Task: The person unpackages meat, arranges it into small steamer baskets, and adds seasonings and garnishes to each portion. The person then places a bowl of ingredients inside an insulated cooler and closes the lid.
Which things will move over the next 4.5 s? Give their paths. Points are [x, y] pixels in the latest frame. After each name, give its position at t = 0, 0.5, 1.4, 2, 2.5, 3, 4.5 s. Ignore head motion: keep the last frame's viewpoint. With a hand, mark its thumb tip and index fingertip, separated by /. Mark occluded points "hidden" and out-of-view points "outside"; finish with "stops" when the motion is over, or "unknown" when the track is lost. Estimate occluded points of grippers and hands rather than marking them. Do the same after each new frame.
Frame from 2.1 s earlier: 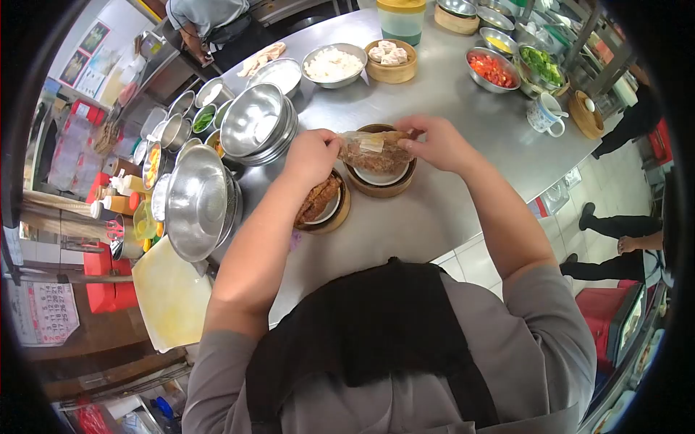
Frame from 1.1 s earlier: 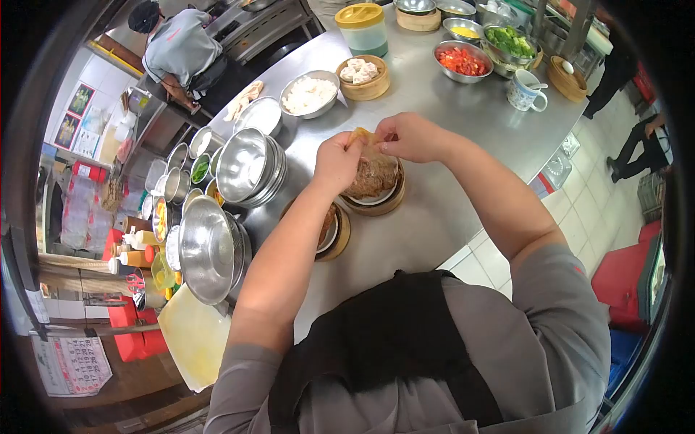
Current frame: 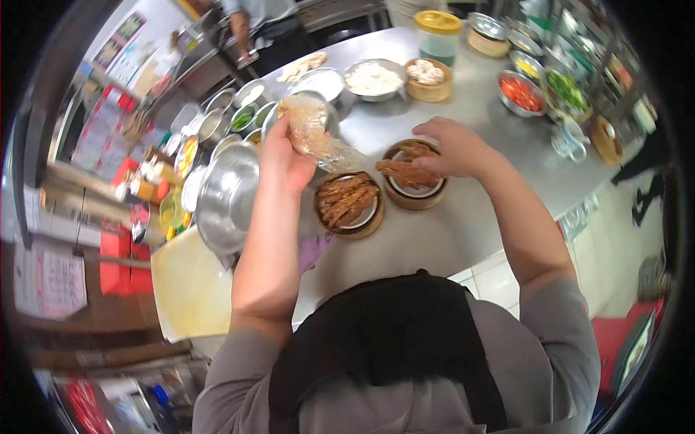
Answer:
clear plastic bag: [315, 136] [152, 246] hidden hidden hidden hidden hidden
portion of brown chicken feet: [409, 170] [385, 176] [385, 176] [416, 167] [418, 166] [417, 169] [413, 164]
left hand: [282, 112]/[300, 105] [130, 265]/[128, 241] [198, 255]/[204, 239] [385, 179]/[385, 160] [387, 182]/[390, 170] [388, 182]/[388, 171] [385, 153]/[376, 144]
right hand: [420, 161]/[419, 133] [267, 217]/[263, 196] [330, 128]/[325, 123] [457, 169]/[454, 162] [439, 183]/[440, 169] [448, 172]/[446, 167] [443, 160]/[441, 147]

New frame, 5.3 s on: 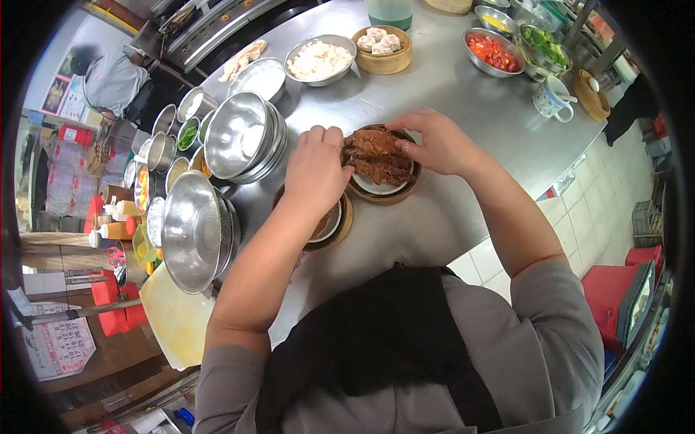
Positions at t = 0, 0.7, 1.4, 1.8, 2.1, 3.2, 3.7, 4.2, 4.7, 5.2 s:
large steel colander: [191, 231] [191, 231] [191, 231] [191, 231] [191, 231] [191, 231] [192, 241] [204, 257] stops
left hand: [343, 170]/[338, 137] [363, 185]/[355, 138] [360, 176]/[342, 118] [337, 198]/[321, 160] [274, 258]/[256, 236] [173, 307]/[159, 302] [173, 307]/[160, 302] [174, 302]/[160, 298] stops
right hand: [401, 144]/[393, 128] [398, 153]/[383, 131] [417, 116]/[402, 116] [403, 131]/[398, 130] [403, 139]/[400, 136] [224, 281]/[222, 269] [228, 289]/[228, 282] [155, 207]/[159, 200] [212, 164]/[213, 160] [194, 157]/[194, 152]

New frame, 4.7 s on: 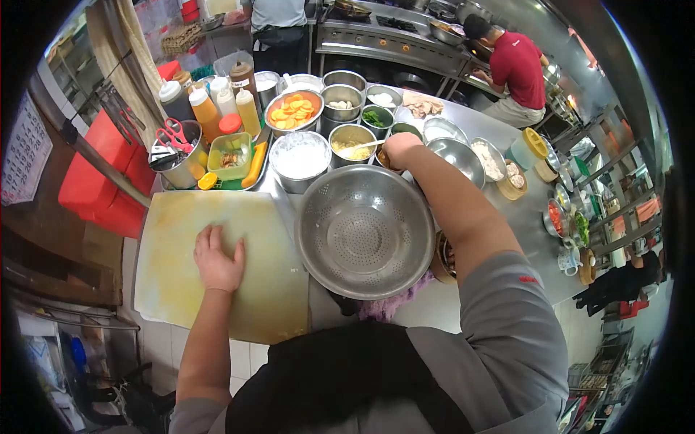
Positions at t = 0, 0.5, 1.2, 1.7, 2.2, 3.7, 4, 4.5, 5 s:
pinch of sliced pepper strips: hidden [399, 149] [465, 255] stops
pinch of sliced pepper strips: hidden hidden hidden hidden hidden [509, 223] [509, 241] [503, 245] hidden
right hand: [398, 162]/[394, 158] [406, 148]/[404, 144] [476, 249]/[473, 245] [489, 234]/[482, 228] [401, 158]/[401, 156] [513, 233]/[512, 231] [514, 250]/[513, 249] [524, 234]/[523, 232] [396, 147]/[394, 146]

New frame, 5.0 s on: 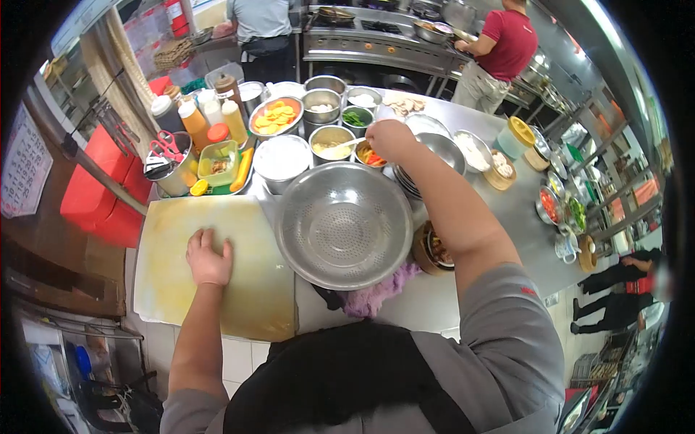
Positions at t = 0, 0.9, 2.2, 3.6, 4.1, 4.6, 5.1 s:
small white plastic spoon: [345, 143] [335, 146] [461, 189] [372, 140] [515, 220] [514, 236] [520, 217]
right hand: [373, 143]/[371, 142] [340, 145]/[343, 145] [485, 202]/[476, 191] [401, 147]/[392, 140] [529, 237]/[525, 230] [525, 254]/[522, 247] [536, 238]/[533, 227]

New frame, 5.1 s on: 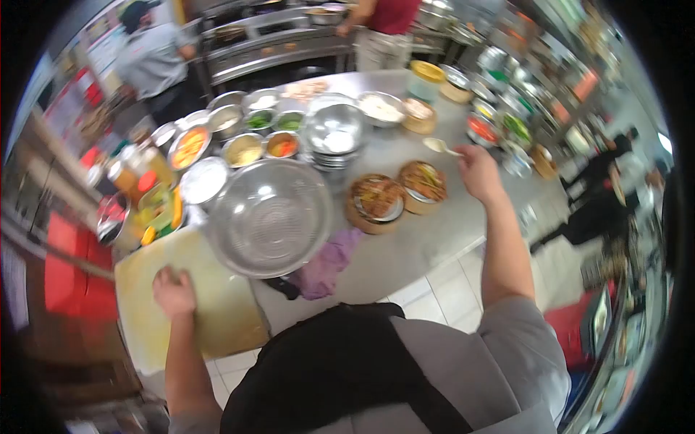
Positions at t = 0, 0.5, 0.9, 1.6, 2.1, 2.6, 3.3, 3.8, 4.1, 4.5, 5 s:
portion of brown chicken feet: [425, 181] [425, 181] [425, 181] [425, 181] [453, 143] [436, 117] [419, 105] stops
bamboo steamer basket with dish: [422, 187] [422, 187] [422, 187] [423, 189] [450, 150] [436, 123] [421, 110] stops
bamboo steamer basket of chicken feet: [376, 203] [376, 203] [376, 203] [376, 203] [376, 203] [376, 203] [376, 203] [378, 198] [390, 168] [398, 128] [398, 128]
pinch of sliced pepper strips: [370, 195] [370, 195] [370, 195] [370, 195] [370, 195] [370, 195] [370, 195] [381, 189] [398, 159] [408, 109] hidden
pinch of sliced pepper strips: [423, 176] [423, 176] [423, 176] [423, 176] [454, 139] [441, 113] [429, 99] [429, 99] [429, 99] [429, 99] hidden
small white plastic spoon: [440, 146] [286, 102] hidden hidden hidden hidden hidden hidden hidden hidden hidden
steel bowl of pale chopped meat: [381, 107] [381, 107] [381, 107] [381, 107] [381, 107] [381, 107] [382, 109] [453, 158] [484, 183] [488, 195] [401, 281]
left hand: [181, 273]/[166, 268] [181, 274]/[165, 270] [180, 273]/[167, 269] [163, 286]/[150, 279] [276, 307]/[258, 293] [350, 283]/[341, 275] [361, 272]/[351, 265] [370, 213]/[349, 218] [390, 177]/[368, 184] [423, 190]/[417, 187] [306, 381]/[298, 366]
right hand: [464, 160]/[457, 151] [306, 98]/[298, 93] [297, 41]/[292, 30] [422, 212]/[431, 208] [452, 164]/[458, 163] [439, 136]/[445, 134] [395, 117]/[393, 122] [469, 165]/[465, 169] [496, 198]/[495, 203] [501, 209]/[498, 212] [435, 272]/[426, 273]

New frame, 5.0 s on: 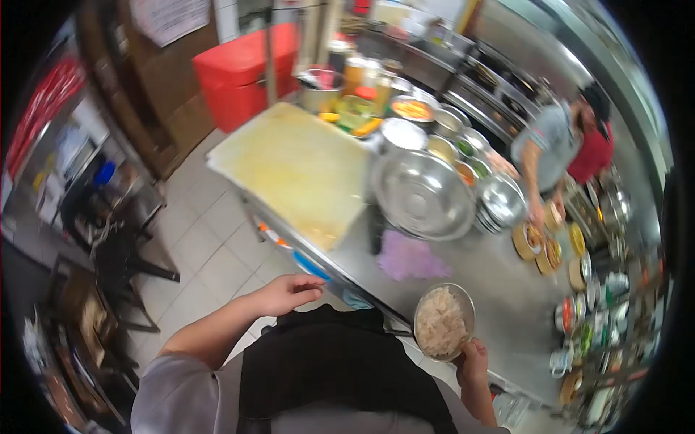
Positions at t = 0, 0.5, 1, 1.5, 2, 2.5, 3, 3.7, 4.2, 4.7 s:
steel bowl of pale chopped meat: [443, 321] [284, 173] [270, 118] [270, 114] [241, 124] [245, 122] [230, 99] [268, 59] [292, 75] [267, 48]
red cooler lid: [248, 56] [248, 56] [248, 56] [248, 56] [263, 62] [266, 42] [322, 41] [348, 43] stops
left hand: [317, 295]/[323, 285] [150, 287]/[156, 286] [149, 187]/[154, 191] [172, 91]/[175, 95] [211, 62]/[216, 72] [209, 32]/[217, 33] [221, 10]/[235, 3] [218, 37]/[222, 38] [206, 47]/[208, 49] [224, 29]/[229, 30]
right hand: [463, 343]/[456, 338] [308, 188]/[306, 191] [288, 128]/[287, 133] [281, 136]/[279, 139] [239, 156]/[241, 161] [245, 155]/[242, 160] [234, 126]/[230, 125] [273, 70]/[274, 72] [296, 85]/[299, 88] [252, 62]/[252, 65]

